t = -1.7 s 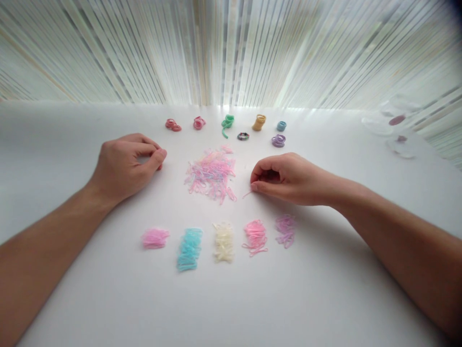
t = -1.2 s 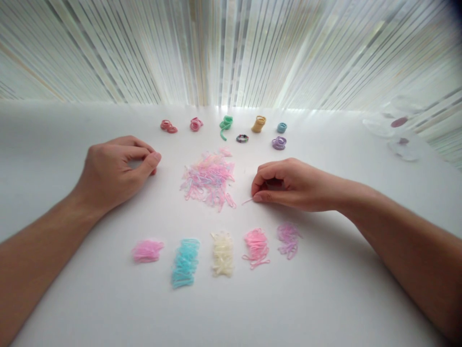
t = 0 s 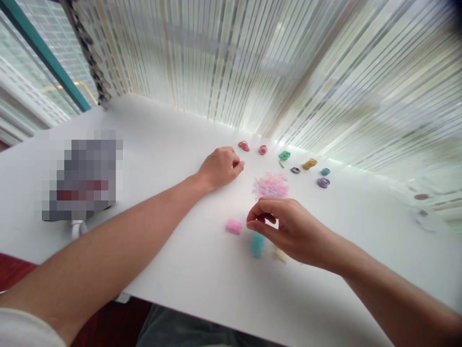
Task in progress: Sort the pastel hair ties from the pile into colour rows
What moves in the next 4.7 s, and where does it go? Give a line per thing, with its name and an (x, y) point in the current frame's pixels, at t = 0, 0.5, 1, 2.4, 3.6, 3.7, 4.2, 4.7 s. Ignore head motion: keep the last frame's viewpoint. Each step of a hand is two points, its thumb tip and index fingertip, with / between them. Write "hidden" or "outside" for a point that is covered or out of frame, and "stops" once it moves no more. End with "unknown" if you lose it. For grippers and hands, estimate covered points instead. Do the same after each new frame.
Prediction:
light pink hair tie: (245, 227) (234, 232) (230, 239) (235, 235) hidden hidden hidden hidden
right hand: (251, 222)/(251, 231) (245, 231)/(242, 238) (257, 235)/(261, 241) (244, 232)/(249, 246) (298, 213)/(296, 212) (295, 215)/(293, 213) (296, 208)/(292, 212) (301, 204)/(297, 209)

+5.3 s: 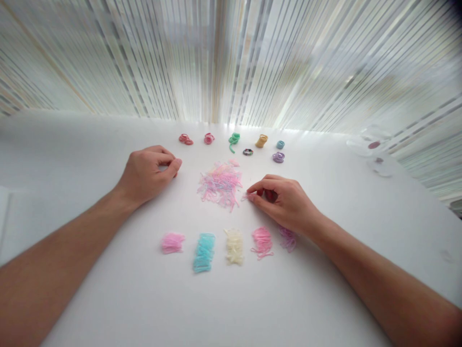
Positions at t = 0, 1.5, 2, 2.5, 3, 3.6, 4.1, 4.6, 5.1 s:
lilac hair tie: hidden (249, 190) (262, 183) (294, 222) (291, 223) hidden hidden hidden hidden
pink hair tie: (244, 198) (249, 197) (249, 197) (249, 197) (249, 197) (249, 197) (249, 198) (256, 204) (253, 211)
left hand: (179, 161)/(173, 176) (177, 161)/(174, 173) (177, 162)/(175, 171) (177, 160)/(173, 166) (177, 161)/(174, 167) (179, 162)/(176, 170) (180, 163)/(178, 170) stops
right hand: (252, 195)/(246, 197) (257, 191)/(254, 193) (263, 187)/(267, 189) (297, 224)/(295, 223) (296, 222)/(291, 218) (256, 201)/(253, 195) (252, 200)/(255, 200) (258, 206)/(262, 205) (255, 209)/(261, 209)

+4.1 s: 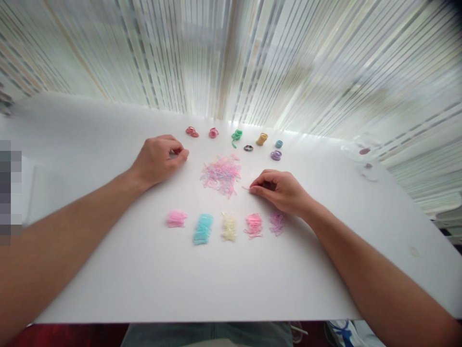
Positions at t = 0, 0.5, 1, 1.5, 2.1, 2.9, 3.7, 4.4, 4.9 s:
pink hair tie: (245, 188) (252, 192) (249, 199) (249, 195) (249, 197) (255, 215) hidden hidden hidden
pink hair tie: hidden hidden hidden hidden hidden hidden hidden (234, 193) (250, 185)
right hand: (249, 189)/(251, 191) (253, 194)/(257, 194) (250, 196)/(256, 199) (254, 198)/(255, 197) (253, 195)/(258, 198) (259, 217)/(264, 221) (253, 187)/(255, 188) (237, 194)/(237, 197) (258, 185)/(256, 190)

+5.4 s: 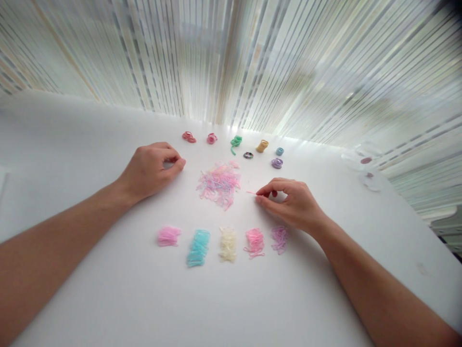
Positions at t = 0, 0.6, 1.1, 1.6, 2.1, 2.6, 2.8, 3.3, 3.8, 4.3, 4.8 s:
pink hair tie: (251, 193) (250, 196) (251, 193) (251, 202) (257, 231) (259, 233) (259, 232) hidden hidden hidden hidden
right hand: (259, 196)/(258, 199) (258, 199)/(257, 204) (259, 201)/(257, 202) (258, 208)/(260, 213) (260, 233)/(268, 238) (267, 237)/(268, 244) (267, 234)/(267, 240) (269, 207)/(270, 213) (263, 190)/(260, 193) (258, 183)/(255, 185) (243, 163)/(242, 162)

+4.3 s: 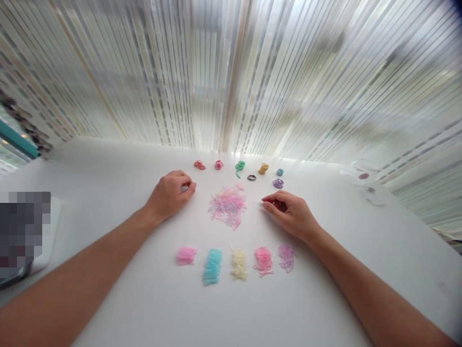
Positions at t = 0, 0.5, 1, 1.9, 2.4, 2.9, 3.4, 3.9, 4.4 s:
pale pink hair tie: hidden hidden (239, 187) (244, 182) (232, 217) (232, 235) (235, 225) (241, 221) (227, 241)
right hand: (264, 203)/(262, 205) (249, 185)/(248, 184) (243, 185)/(242, 187) (244, 177)/(247, 183) (229, 214)/(238, 220) (228, 226)/(239, 235) (228, 224)/(246, 233) (233, 221)/(246, 225) (227, 234)/(234, 240)

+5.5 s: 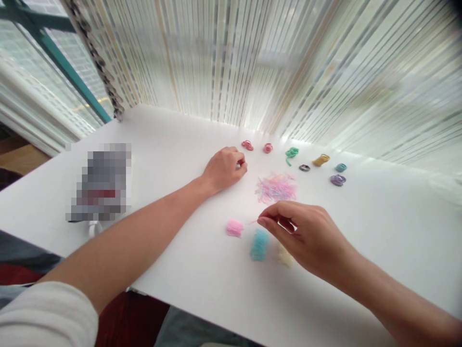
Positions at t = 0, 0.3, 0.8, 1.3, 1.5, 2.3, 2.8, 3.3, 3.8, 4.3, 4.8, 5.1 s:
pale pink hair tie: (252, 223) (238, 224) (237, 215) stops
left hand: (243, 164)/(243, 170) (245, 165)/(243, 170) (245, 166)/(244, 171) (243, 164)/(242, 169) (243, 165)/(241, 170) (243, 164)/(240, 168) (244, 162)/(238, 168) (243, 165)/(241, 168) (258, 149)/(244, 154) (250, 165)/(240, 161) (254, 163)/(244, 164) (254, 164)/(244, 165)
right hand: (261, 217)/(261, 227) (247, 221)/(245, 231) (252, 219)/(249, 227) (316, 180)/(323, 189) (312, 179)/(316, 188) (309, 178)/(309, 189) (312, 172)/(308, 184) (311, 173)/(305, 183) (313, 171)/(306, 184) (306, 180)/(306, 189) (297, 196)/(295, 196) (298, 194)/(295, 197)

